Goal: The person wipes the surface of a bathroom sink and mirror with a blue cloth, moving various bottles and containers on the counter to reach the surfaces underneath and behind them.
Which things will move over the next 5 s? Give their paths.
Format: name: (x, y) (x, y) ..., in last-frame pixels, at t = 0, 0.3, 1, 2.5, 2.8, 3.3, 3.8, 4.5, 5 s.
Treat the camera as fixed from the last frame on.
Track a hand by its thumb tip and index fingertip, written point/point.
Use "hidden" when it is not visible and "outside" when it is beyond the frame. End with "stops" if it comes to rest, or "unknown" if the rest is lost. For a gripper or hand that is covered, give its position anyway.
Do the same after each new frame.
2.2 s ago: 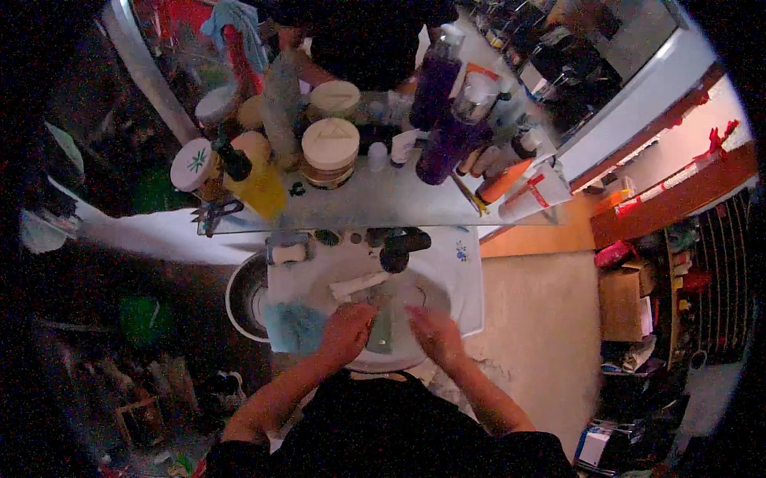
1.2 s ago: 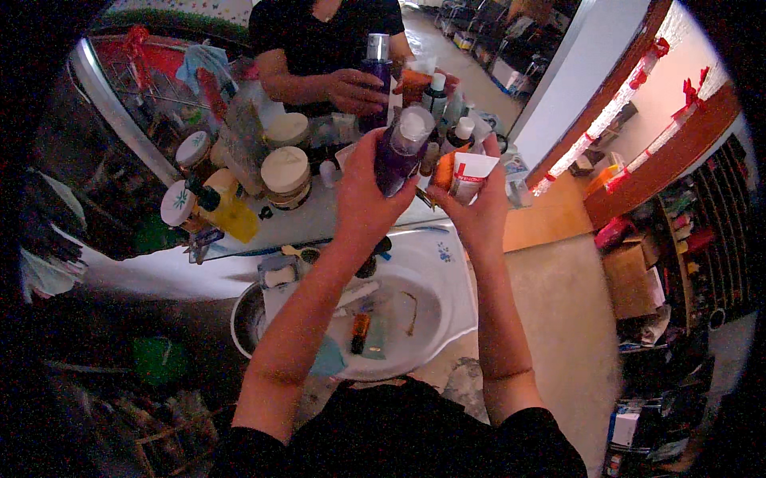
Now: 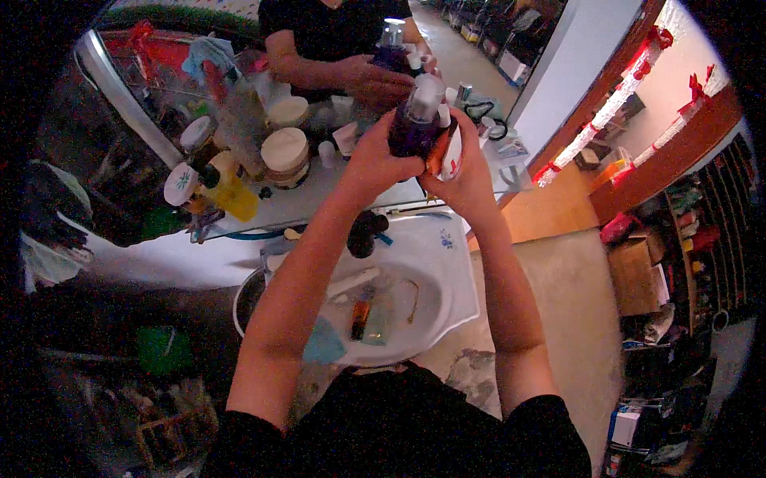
purple bottle with clear cap: (415, 123) (427, 124) (382, 308) (353, 308) stops
white tube with red stripe: (451, 155) (469, 156) (400, 316) stops
orange bottle with white cap: (438, 149) (452, 152) hidden (386, 328) stops
jar with green leaf print on white lid: (183, 186) (183, 186) (183, 186) (183, 186) (191, 185) (186, 185) (247, 319) (278, 283) (267, 282)
yellow pump bottle: (231, 195) (231, 195) (231, 195) (231, 195) (231, 195) (245, 200) (310, 306) (299, 274) (285, 271)
left hand: (423, 164)/(411, 112) (432, 165)/(423, 104) (387, 325)/(377, 292) (213, 238)/(163, 225) (211, 208)/(167, 185) (208, 198)/(167, 168) (270, 333)/(234, 292) (289, 293)/(261, 266) (252, 301)/(224, 278)
right hand: (421, 171)/(450, 107) (429, 171)/(467, 106) (382, 329)/(398, 289) (318, 253)/(301, 207) (258, 220)/(252, 163) (248, 217)/(256, 149) (309, 320)/(311, 285) (296, 281)/(298, 258) (312, 299)/(303, 273)

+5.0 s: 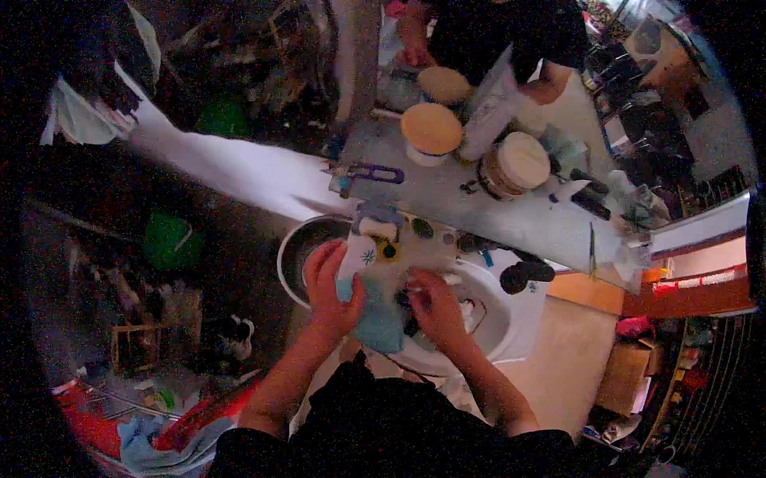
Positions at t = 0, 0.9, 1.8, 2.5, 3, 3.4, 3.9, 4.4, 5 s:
tub with tan lid: (431, 131) (432, 140) (501, 360) (516, 342) (520, 343) (522, 345) stops
wide jar with cream lid: (517, 165) (505, 163) (544, 332) (525, 296) (535, 303) stops
large pale grey tube: (490, 116) (490, 116) (490, 116) (490, 116) (490, 116) (486, 107) (511, 259) (528, 286) hidden
small white tube: (570, 189) (570, 189) (570, 189) (570, 189) (570, 189) (577, 190) (597, 229) (549, 284) hidden
left hand: (353, 271)/(339, 238) (434, 160)/(415, 88) (488, 368)/(515, 337) (499, 347)/(517, 326) (470, 239)/(462, 214) (479, 139)/(452, 108) (501, 275)/(505, 240) (520, 293)/(523, 275) (475, 306)/(484, 295)
right hand: (415, 293)/(419, 264) (483, 191)/(531, 129) (534, 341)/(558, 311) (522, 312)/(533, 274) (546, 336)/(548, 318) (552, 202)/(593, 168) (572, 229)/(597, 209) (546, 284)/(553, 272) (532, 282)/(541, 267)

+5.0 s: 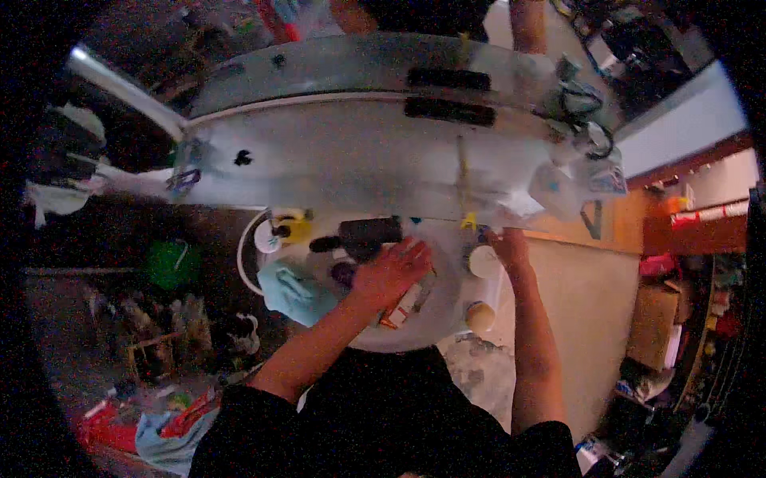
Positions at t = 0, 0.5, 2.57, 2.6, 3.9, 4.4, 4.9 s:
small black tube: (326, 244) (365, 284) (448, 247) (448, 247) (448, 247) (448, 247) hidden
purple thread snips: (184, 179) (184, 179) (189, 173) (185, 175) (363, 271) (402, 280) (446, 231)
long black rectangular case: (449, 111) (449, 111) (449, 111) (449, 111) (450, 191) (460, 258) (463, 239)
slim yellow-handled tool: (464, 185) (464, 185) (464, 185) (464, 185) (453, 165) (461, 207) (464, 224)
left hand: (414, 270)/(420, 257) (379, 288)/(378, 277) (182, 184)/(176, 161) (178, 185)/(171, 162) (374, 271)/(384, 287) (406, 263)/(412, 267) (442, 220)/(447, 219)
right hand: (485, 229)/(495, 208) (483, 251)/(481, 234) (533, 259)/(529, 250) (536, 262)/(532, 253) (466, 205)/(480, 178) (464, 265)/(470, 251) (478, 232)/(476, 221)

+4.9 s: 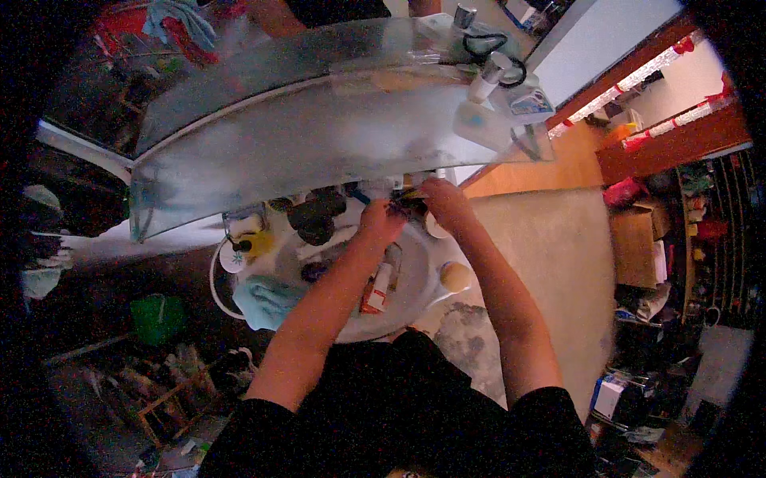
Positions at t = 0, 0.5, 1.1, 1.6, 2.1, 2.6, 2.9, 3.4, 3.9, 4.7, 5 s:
frosted bottle with silver cap: (480, 115) (480, 115) (480, 115) (446, 117) (433, 129) (414, 144) (413, 151) (401, 290) (379, 284) (366, 279) (366, 279)
small clear plastic box: (528, 104) (528, 104) (528, 104) (495, 120) (480, 124) (460, 136) (455, 148) (436, 300) (391, 287) hidden hidden
black hair tie: (509, 72) (509, 72) (509, 72) (509, 72) (453, 63) (413, 70) (395, 77) (413, 244) (373, 255) hidden hidden
left hand: (392, 198)/(397, 195) (387, 206)/(388, 202) (441, 229)/(457, 195) (456, 148)/(421, 52) (441, 163)/(411, 63) (421, 169)/(400, 88) (411, 184)/(407, 97) (404, 298)/(421, 273) (378, 294)/(375, 264) (317, 295)/(315, 277) (241, 290)/(237, 282)
right hand: (428, 197)/(424, 187) (472, 236)/(469, 229) (502, 117)/(526, 55) (469, 143)/(495, 58) (453, 144)/(467, 59) (434, 165)/(436, 63) (432, 176)/(427, 76) (421, 295)/(433, 252) (384, 291)/(383, 253) (406, 286)/(393, 274) (382, 276)/(368, 271)

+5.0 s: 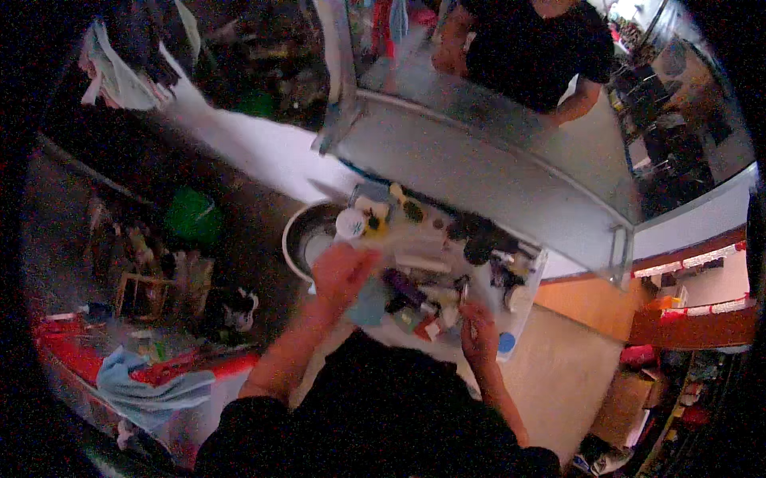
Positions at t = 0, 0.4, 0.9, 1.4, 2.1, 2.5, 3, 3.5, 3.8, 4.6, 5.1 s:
light blue cloth: (363, 304) (352, 285) (356, 292) (339, 296) (208, 257) (207, 216) (208, 90) (231, 39) outside (192, 6) hidden
left hand: (365, 257)/(369, 249) (335, 278)/(327, 253) (334, 281)/(339, 267) (304, 305)/(311, 289) (204, 247)/(226, 246) (214, 213)/(235, 222) (201, 142)/(203, 109) (228, 85)/(232, 63) (229, 84)/(234, 69) (198, 41)/(195, 23) outside
right hand: (467, 317)/(462, 307) (422, 306)/(412, 296) (371, 305)/(372, 271) (348, 317)/(355, 273) (210, 287)/(222, 241) (205, 236)/(204, 191) (212, 115)/(236, 73) (230, 64)/(230, 46) (235, 19)/(227, 3) (197, 33)/(192, 19) outside

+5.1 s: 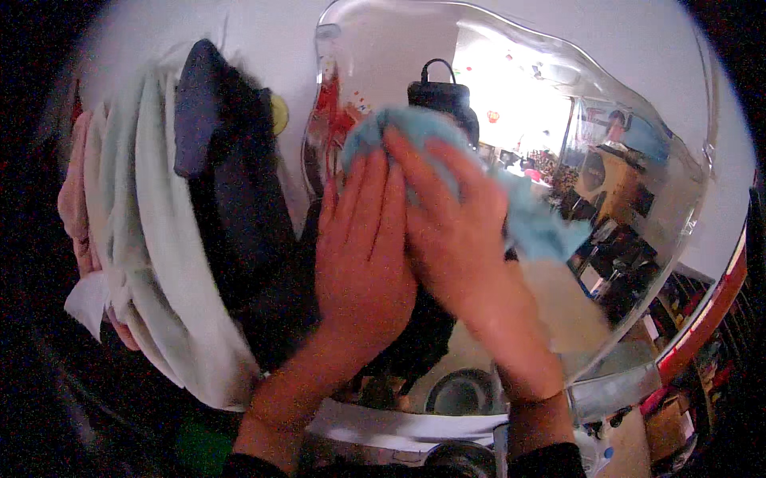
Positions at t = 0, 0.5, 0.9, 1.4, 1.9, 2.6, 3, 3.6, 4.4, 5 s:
light blue cloth: (431, 149) (545, 71) (540, 284) (619, 189) (668, 202) (574, 345) (577, 342) (551, 325) (438, 369) (411, 326)
left hand: (402, 239)/(391, 173) (501, 144)/(517, 86) (515, 328)/(530, 294) (592, 237)/(618, 198) (644, 235)/(674, 211) (553, 370)/(576, 351) (552, 374)/(577, 354) (520, 369)/(539, 347) (413, 388)/(426, 371) (389, 415)/(404, 409)
right hand: (411, 223)/(393, 181) (512, 135)/(509, 90) (518, 307)/(523, 290) (589, 226)/(603, 198) (637, 227)/(658, 201) (544, 356)/(566, 340) (542, 358)/(564, 342) (512, 348)/(530, 332) (425, 381)/(419, 362) (401, 341)/(395, 319)

